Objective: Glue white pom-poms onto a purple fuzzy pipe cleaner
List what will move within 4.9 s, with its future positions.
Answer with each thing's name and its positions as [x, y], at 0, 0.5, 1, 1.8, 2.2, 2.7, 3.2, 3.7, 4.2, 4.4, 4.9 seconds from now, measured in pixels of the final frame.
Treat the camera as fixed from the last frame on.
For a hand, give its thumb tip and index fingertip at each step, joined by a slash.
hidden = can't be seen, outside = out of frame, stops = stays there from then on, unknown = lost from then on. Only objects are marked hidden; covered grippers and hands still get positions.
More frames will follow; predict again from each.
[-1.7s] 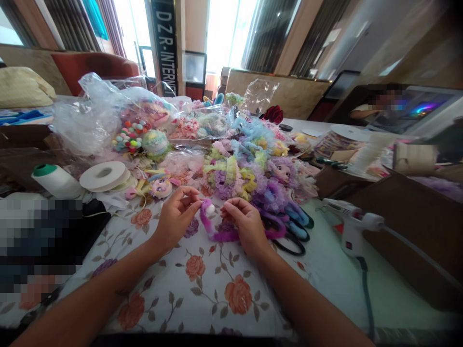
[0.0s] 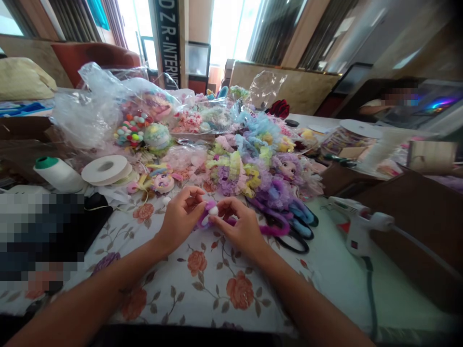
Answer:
purple fuzzy pipe cleaner with white pom-pom: [230, 221] [230, 223] [211, 222] [211, 220] [228, 223] [213, 218] [211, 223] [209, 224] [209, 224] [208, 222] [238, 223]
left hand: [207, 202]/[204, 196] [218, 215]/[223, 205] [212, 205]/[216, 198] [212, 207]/[213, 203] [211, 204]/[214, 199] [212, 205]/[215, 203] [214, 209]/[217, 205] [215, 205]/[215, 202] [214, 205]/[215, 203] [212, 203]/[213, 203] [205, 199]/[206, 198]
right hand: [211, 215]/[217, 210] [214, 217]/[216, 212] [213, 211]/[217, 211] [213, 214]/[218, 210] [218, 215]/[218, 211] [214, 213]/[219, 211] [216, 210]/[218, 211] [216, 210]/[219, 210] [217, 210]/[218, 211] [217, 207]/[217, 208] [348, 231]/[353, 244]

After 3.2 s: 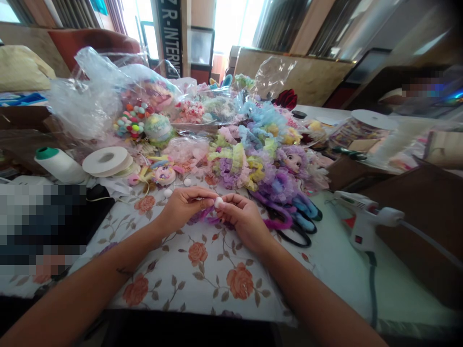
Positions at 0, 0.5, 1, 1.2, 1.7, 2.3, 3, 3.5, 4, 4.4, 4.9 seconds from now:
purple fuzzy pipe cleaner with white pom-pom: [213, 215] [210, 216] [210, 217] [210, 214] [240, 215] [231, 214] [212, 218] [211, 221] [206, 204] [196, 195] [194, 198]
white hot glue gun: [365, 218] [365, 218] [365, 218] [365, 218] [371, 217] [321, 206] [237, 187] [234, 190] [231, 193] [220, 200] [218, 201]
left hand: [216, 201]/[219, 197] [216, 198]/[217, 194] [215, 197]/[217, 196] [214, 196]/[215, 195] [207, 191]/[208, 190] [201, 188]/[200, 189] [211, 203]/[213, 203] [211, 204]/[215, 204] [191, 183]/[192, 183] [183, 177]/[184, 176] [186, 178]/[187, 179]
right hand: [217, 202]/[220, 204] [218, 202]/[220, 203] [218, 202]/[220, 203] [218, 199]/[219, 200] [354, 226]/[358, 238] unknown

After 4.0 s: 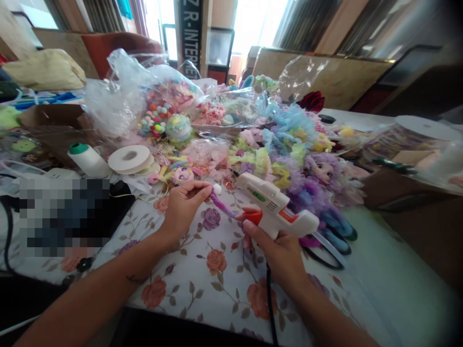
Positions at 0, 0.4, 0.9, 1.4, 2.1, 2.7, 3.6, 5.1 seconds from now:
purple fuzzy pipe cleaner with white pom-pom: [228, 211] [218, 201] [216, 204] [216, 204] [216, 204] [215, 204] [236, 227] [233, 230]
white hot glue gun: [272, 207] [255, 213] [251, 213] [252, 213] [251, 213] [250, 213] [282, 205] [278, 205]
left hand: [214, 188]/[213, 187] [206, 181]/[206, 180] [209, 183]/[209, 183] [208, 183]/[208, 183] [208, 183]/[208, 183] [207, 182]/[207, 181] [234, 215]/[235, 214] [235, 214]/[236, 214]
right hand: [244, 218]/[242, 210] [236, 223]/[239, 238] [236, 224]/[239, 245] [236, 223]/[240, 241] [236, 224]/[240, 241] [235, 224]/[233, 225] [240, 219]/[245, 202] [237, 221]/[244, 205]

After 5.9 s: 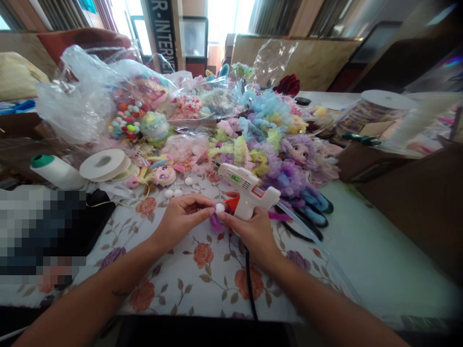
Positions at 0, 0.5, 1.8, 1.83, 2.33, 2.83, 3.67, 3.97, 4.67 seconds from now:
purple fuzzy pipe cleaner with white pom-pom: [216, 222] [215, 222] [216, 221] [216, 221] [216, 220] [216, 210] [194, 208] [205, 208] [219, 220]
white hot glue gun: [247, 191] [245, 192] [248, 190] [248, 190] [250, 190] [256, 188] [242, 213] [253, 205] [257, 195]
left hand: [215, 209]/[216, 206] [216, 210]/[216, 208] [214, 207]/[216, 203] [213, 206]/[216, 203] [215, 208]/[216, 202] [208, 200]/[207, 196] [187, 188]/[188, 187] [192, 191]/[193, 191] [218, 215]/[219, 200]
right hand: [219, 210]/[227, 195] [217, 212]/[224, 196] [219, 209]/[227, 194] [219, 209]/[227, 194] [219, 210]/[227, 194] [229, 199]/[233, 190] [229, 228]/[230, 230] [232, 217]/[231, 217] [225, 216]/[233, 208]

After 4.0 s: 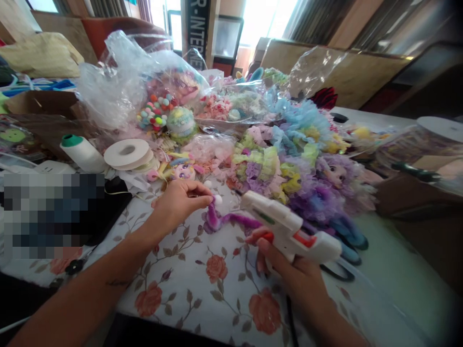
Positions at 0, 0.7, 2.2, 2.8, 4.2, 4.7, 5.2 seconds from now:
purple fuzzy pipe cleaner with white pom-pom: [226, 219] [242, 236] [214, 207] stops
white hot glue gun: [285, 228] [290, 218] [266, 235] [266, 235] [268, 234] [267, 234] [271, 233]
left hand: [215, 198]/[215, 198] [242, 231]/[242, 213] [218, 187]/[217, 191] stops
right hand: [259, 237]/[255, 236] [249, 233]/[257, 225] [249, 245]/[249, 258] [248, 245]/[254, 267] [250, 244]/[256, 273] [249, 245]/[260, 275] [253, 243]/[261, 275]

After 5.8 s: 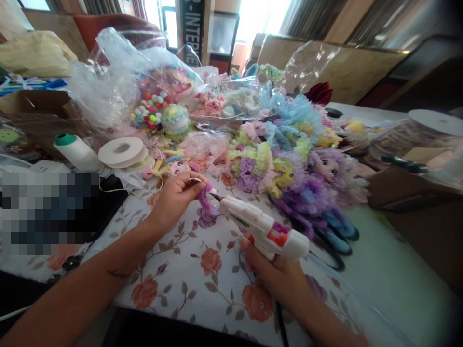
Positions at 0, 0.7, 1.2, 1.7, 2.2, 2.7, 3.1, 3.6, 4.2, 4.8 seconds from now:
right hand: [243, 238]/[252, 266] [244, 235]/[253, 263] [246, 235]/[255, 262] [246, 234]/[254, 259] [246, 236]/[253, 263] [246, 234]/[254, 256] [245, 235]/[254, 259] [243, 236]/[244, 252] [244, 236]/[253, 263] [244, 235]/[254, 264]

